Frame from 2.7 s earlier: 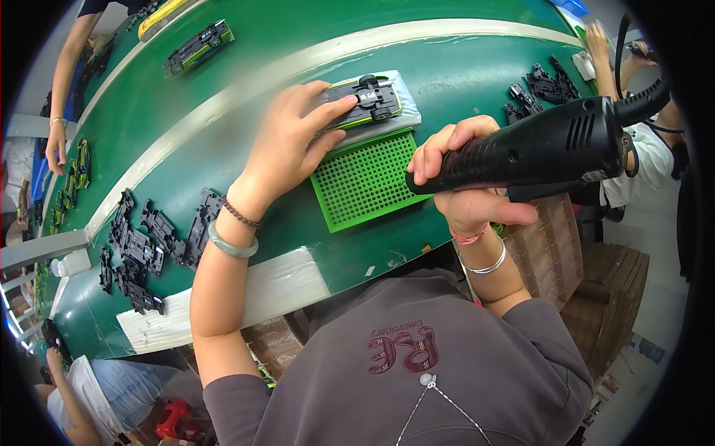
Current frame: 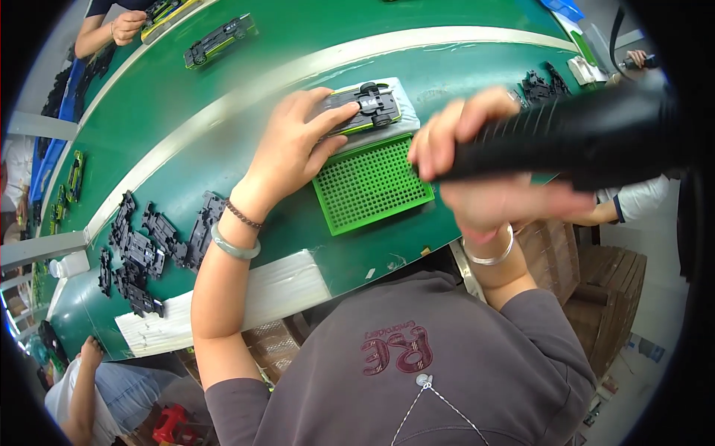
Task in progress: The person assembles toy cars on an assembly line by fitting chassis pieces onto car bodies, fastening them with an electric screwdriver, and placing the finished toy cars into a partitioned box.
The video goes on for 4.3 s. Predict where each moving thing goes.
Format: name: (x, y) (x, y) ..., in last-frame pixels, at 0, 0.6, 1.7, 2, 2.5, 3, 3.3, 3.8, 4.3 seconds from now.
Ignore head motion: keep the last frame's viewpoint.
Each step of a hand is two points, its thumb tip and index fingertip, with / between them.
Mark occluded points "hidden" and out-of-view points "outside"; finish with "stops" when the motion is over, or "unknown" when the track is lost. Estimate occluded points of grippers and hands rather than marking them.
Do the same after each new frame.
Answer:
black electric screwdriver: (559, 136) (517, 153) (332, 2) (311, 17) (283, 33) outside (528, 70) (500, 87) (503, 88)
lime green and black toy car: (355, 110) (356, 110) (327, 121) (322, 124) (335, 121) (342, 115) (198, 90) (129, 139) (182, 48)
left hand: (335, 138)/(353, 107) (341, 138)/(356, 107) (309, 150)/(298, 103) (308, 151)/(300, 103) (307, 154)/(292, 115) (311, 148)/(299, 104) (172, 89)/(167, 63) (143, 120)/(132, 115) (183, 34)/(182, 24)
right hand: (584, 219)/(462, 122) (531, 236)/(436, 150) (390, 34)/(281, 53) (349, 45)/(275, 63) (297, 47)/(264, 85) (502, 37)/(330, 17) (562, 114)/(481, 72) (521, 125)/(460, 95) (523, 125)/(459, 97)

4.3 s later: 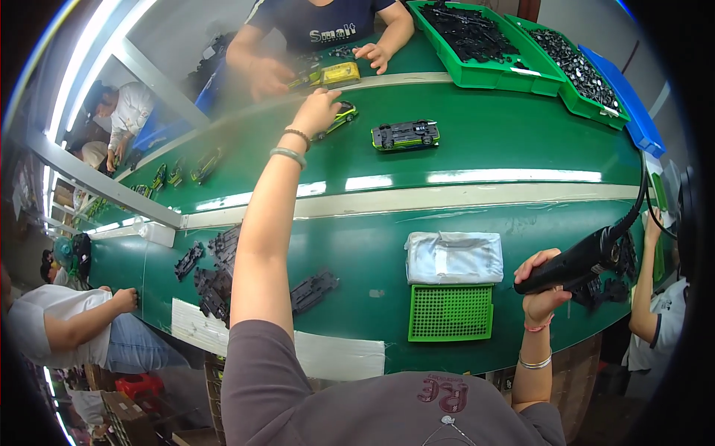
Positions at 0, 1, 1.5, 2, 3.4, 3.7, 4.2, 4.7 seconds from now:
black electric screwdriver: (570, 264) (581, 264) (539, 251) (524, 280) (529, 241) (586, 287) (584, 324) (584, 317)
lime green and black toy car: (334, 118) (246, 276) (420, 299) (424, 300) (440, 333) (376, 308) (359, 223) (287, 227)
left hand: (338, 106)/(339, 94) (229, 271)/(249, 235) (382, 290)/(407, 259) (382, 282)/(417, 264) (407, 305)/(447, 292) (338, 283)/(378, 264) (352, 233)/(355, 208) (289, 237)/(290, 212)
right hand: (571, 300)/(538, 262) (587, 302)/(552, 257) (482, 293)/(487, 270) (461, 336)/(476, 295) (479, 294)/(497, 267) (545, 299)/(545, 288) (563, 325)/(560, 306) (567, 317)/(561, 296)

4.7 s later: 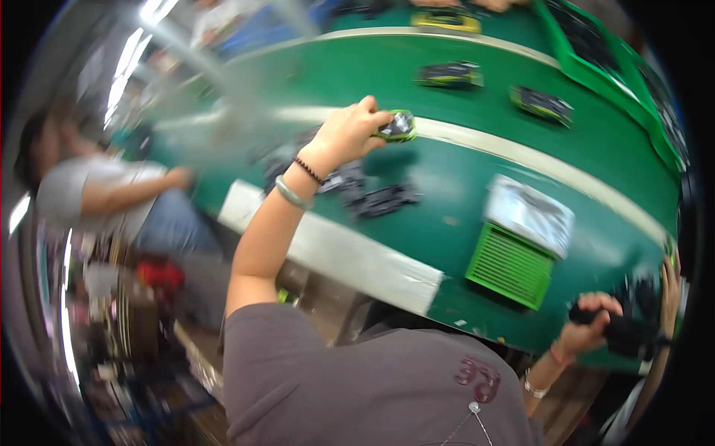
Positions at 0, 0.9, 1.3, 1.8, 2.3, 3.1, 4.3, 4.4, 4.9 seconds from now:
black electric screwdriver: (617, 330) (624, 322) (629, 301) (615, 296) (630, 318) (618, 312) (618, 343) (612, 333) (598, 314)
lime green and black toy car: (389, 126) (224, 178) (222, 227) (239, 217) (237, 202) (235, 179) stops
lime green and black toy car: (449, 76) (449, 76) (449, 76) (449, 76) (449, 76) (466, 76) (537, 213) stops
left hand: (381, 143)/(390, 119) (227, 171)/(220, 173) (216, 229)/(223, 223) (235, 212)/(234, 210) (241, 155)/(230, 150) (447, 83)/(449, 62) (514, 226)/(532, 207) stops
right hand: (605, 320)/(604, 301) (611, 310)/(607, 297) (622, 292)/(614, 288) (619, 281)/(606, 280) (618, 310)/(615, 298) (598, 303)/(600, 292) (596, 399)/(597, 302) (587, 385)/(571, 287) (574, 370)/(558, 277)

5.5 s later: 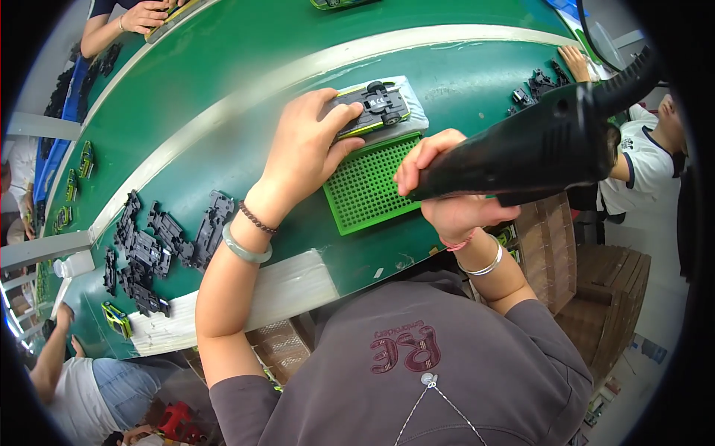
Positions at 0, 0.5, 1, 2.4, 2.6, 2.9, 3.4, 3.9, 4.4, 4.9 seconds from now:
black electric screwdriver: (516, 154) (501, 26) (470, 21) (524, 154) (514, 151) (517, 165) (542, 72) (328, 7) (304, 16) (538, 47)
lime green and black toy car: (366, 109) (363, 113) (363, 113) (364, 110) (365, 111) (365, 110) (351, 113) (342, 121) (352, 117) (355, 112)
left hand: (355, 140)/(357, 109) (355, 143)/(362, 108) (354, 143)/(362, 111) (352, 139)/(361, 108) (352, 139)/(362, 108) (354, 140)/(362, 109) (313, 155)/(303, 95) (316, 153)/(308, 107) (317, 154)/(300, 115) (318, 147)/(311, 102)
right hand: (531, 227)/(420, 156) (558, 76)/(430, 31) (522, 56)/(412, 36) (541, 215)/(432, 161) (536, 203)/(427, 159) (524, 223)/(417, 163) (608, 177)/(437, 54) (394, 44)/(283, 71) (332, 45)/(273, 78) (583, 118)/(439, 36)

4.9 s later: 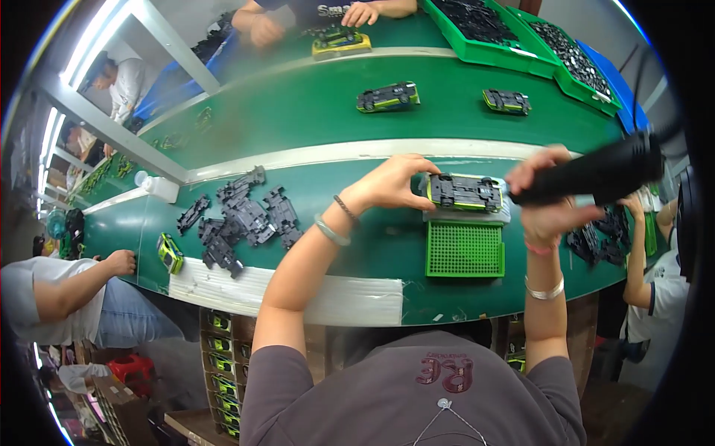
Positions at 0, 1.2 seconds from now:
black electric screwdriver: (587, 175) (573, 213)
lime green and black toy car: (464, 193) (345, 82)
left hand: (433, 206)/(439, 172) (350, 60)/(347, 54)
right hand: (603, 221)/(536, 158) (579, 228)/(564, 198)

